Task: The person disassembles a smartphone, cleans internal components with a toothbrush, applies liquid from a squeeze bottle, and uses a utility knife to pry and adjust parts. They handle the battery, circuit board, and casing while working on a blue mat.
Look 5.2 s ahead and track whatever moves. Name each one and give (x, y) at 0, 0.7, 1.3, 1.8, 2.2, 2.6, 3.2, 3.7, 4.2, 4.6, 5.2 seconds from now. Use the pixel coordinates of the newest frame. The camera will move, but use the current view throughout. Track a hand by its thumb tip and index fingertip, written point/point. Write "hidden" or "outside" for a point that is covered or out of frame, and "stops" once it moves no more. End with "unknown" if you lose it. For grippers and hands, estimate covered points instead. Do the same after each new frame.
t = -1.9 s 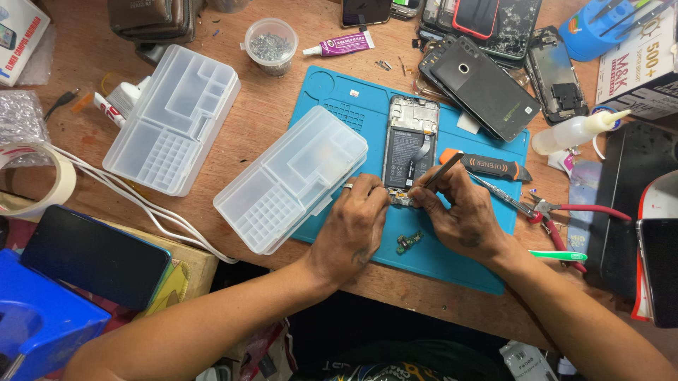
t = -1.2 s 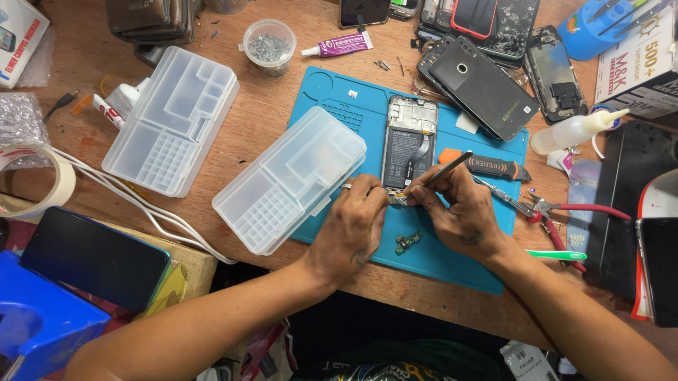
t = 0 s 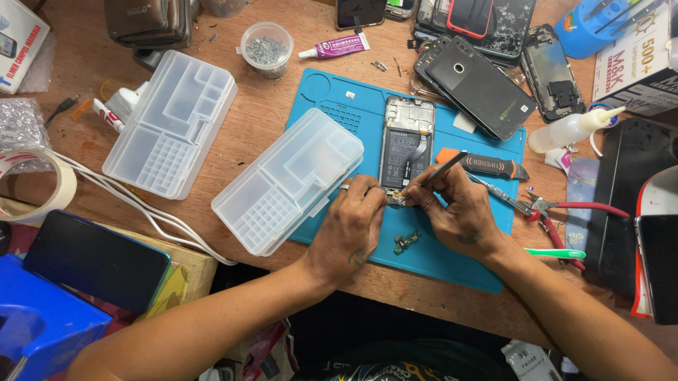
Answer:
metal tweezers: (440, 173) (445, 174) (439, 180) (437, 181) (437, 181) (439, 179) (439, 181) (445, 179) (454, 170) (462, 160) (467, 148)
left hand: (384, 205)/(384, 207) (378, 207)/(384, 191) (380, 207)/(384, 202) stops
right hand: (413, 192)/(421, 181) (415, 188)/(420, 176) (410, 196)/(417, 186) (408, 196)/(415, 186) (411, 192)/(414, 184) (412, 191)/(416, 181) (411, 194)/(417, 184) (416, 191)/(422, 181) (422, 187)/(426, 176) (431, 182)/(437, 167) (447, 175)/(454, 167)

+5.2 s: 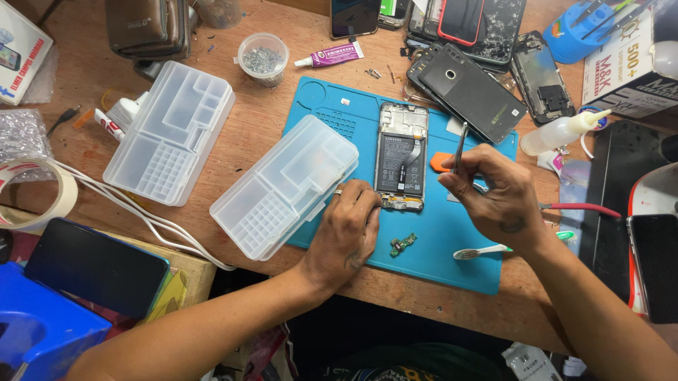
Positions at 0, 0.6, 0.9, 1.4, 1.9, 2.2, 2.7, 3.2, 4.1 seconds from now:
metal tweezers: (460, 150) (479, 213) (491, 211) (501, 221) stops
green and white toothbrush: (509, 248) (509, 248) (509, 248) (515, 245) (473, 218) (467, 223) (470, 215) (478, 215) (466, 225)
right hand: (441, 177)/(448, 169) (491, 230)/(485, 213) (499, 228)/(507, 213) (501, 260)/(504, 247) (457, 221)/(453, 210) (463, 226)/(452, 219) (465, 219)/(454, 211) (458, 213)/(460, 211) (446, 226)/(448, 222)

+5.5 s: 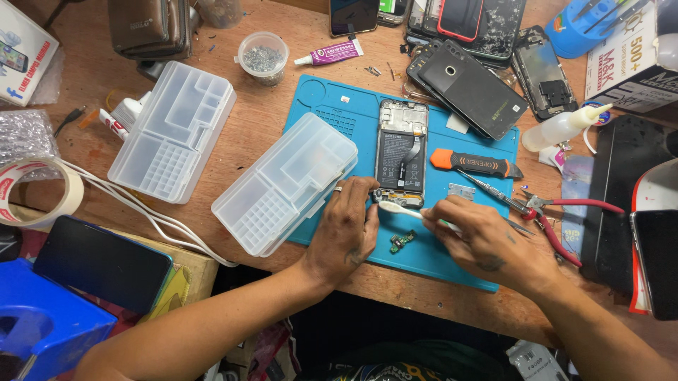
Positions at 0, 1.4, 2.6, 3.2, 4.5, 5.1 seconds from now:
opened smartphone with exposed battery: (402, 152) (403, 155) (404, 156) (405, 156) (421, 164) (423, 174)
green and white toothbrush: (436, 220) (481, 221) (488, 225) (489, 224) (533, 175) (533, 175)
left hand: (375, 210)/(377, 185) (375, 215)/(378, 184) (383, 214)/(383, 193) (385, 216)/(384, 195) (399, 237)/(417, 218) (379, 211)/(385, 178)
right hand: (428, 230)/(429, 222) (470, 232)/(467, 215) (462, 244)/(468, 218) (461, 244)/(470, 222) (431, 210)/(458, 161) (427, 221)/(454, 164)

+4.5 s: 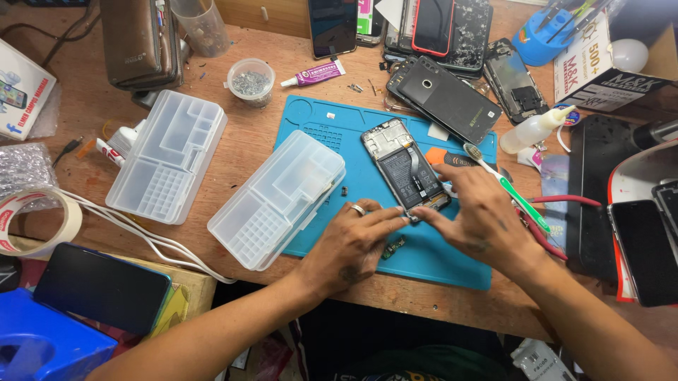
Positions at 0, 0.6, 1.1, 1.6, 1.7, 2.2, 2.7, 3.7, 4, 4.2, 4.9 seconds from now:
opened smartphone with exposed battery: (405, 169) (408, 179) (418, 218) (421, 213) (421, 212) (425, 210) (431, 208) stops
left hand: (389, 240)/(405, 221) (367, 216)/(371, 185) (377, 229)/(374, 181) (375, 240)/(378, 176) (375, 240)/(377, 176) (378, 240)/(380, 176) (387, 236)/(390, 188) (383, 221)/(383, 174) (394, 244)/(383, 174) (392, 238)/(383, 171) (384, 229)/(384, 185)
right hand: (418, 213)/(439, 165) (415, 223)/(436, 167) (444, 254)/(437, 193) (450, 244)/(447, 190) (451, 238)/(451, 189) (466, 222)/(468, 184) (459, 224)/(463, 180) (445, 249)/(450, 182) (445, 248)/(452, 186) (446, 246)/(454, 187) (443, 253)/(451, 190)

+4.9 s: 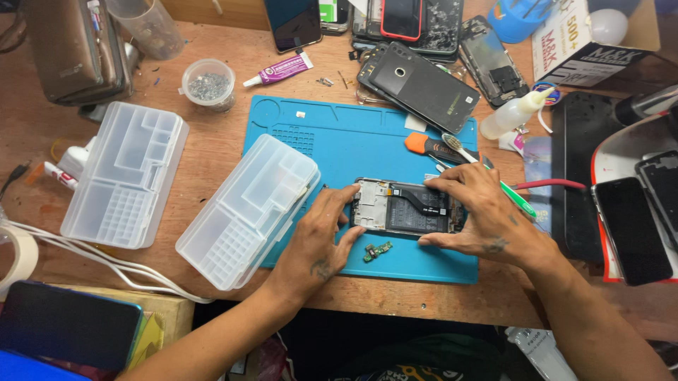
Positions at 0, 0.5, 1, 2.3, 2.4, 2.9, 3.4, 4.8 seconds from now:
opened smartphone with exposed battery: (408, 208) (407, 209) (405, 212) (404, 216) (405, 217) (406, 217) (407, 219) (392, 220)
left hand: (362, 233)/(357, 187) (365, 237)/(352, 165) (363, 239)/(346, 161) (360, 241)/(355, 171) stops
right hand: (424, 250)/(427, 185) (485, 178)/(487, 163) (502, 147)/(522, 148) (471, 179)/(473, 169) (481, 184)/(482, 170) (469, 191)/(474, 176) (465, 197)/(467, 183) (261, 9)/outside

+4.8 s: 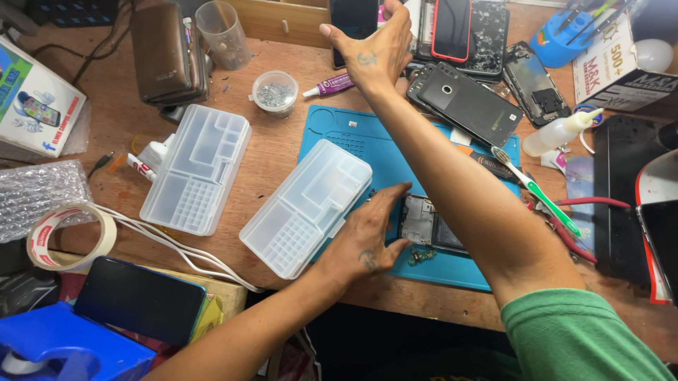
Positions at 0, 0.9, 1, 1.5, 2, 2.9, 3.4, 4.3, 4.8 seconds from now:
right hand: (327, 32)/(388, 6) (366, 67)/(389, 3) (368, 69)/(387, 2) (365, 60)/(382, 13) (361, 49)/(383, 16) (385, 8)/outside (387, 18)/outside outside outside

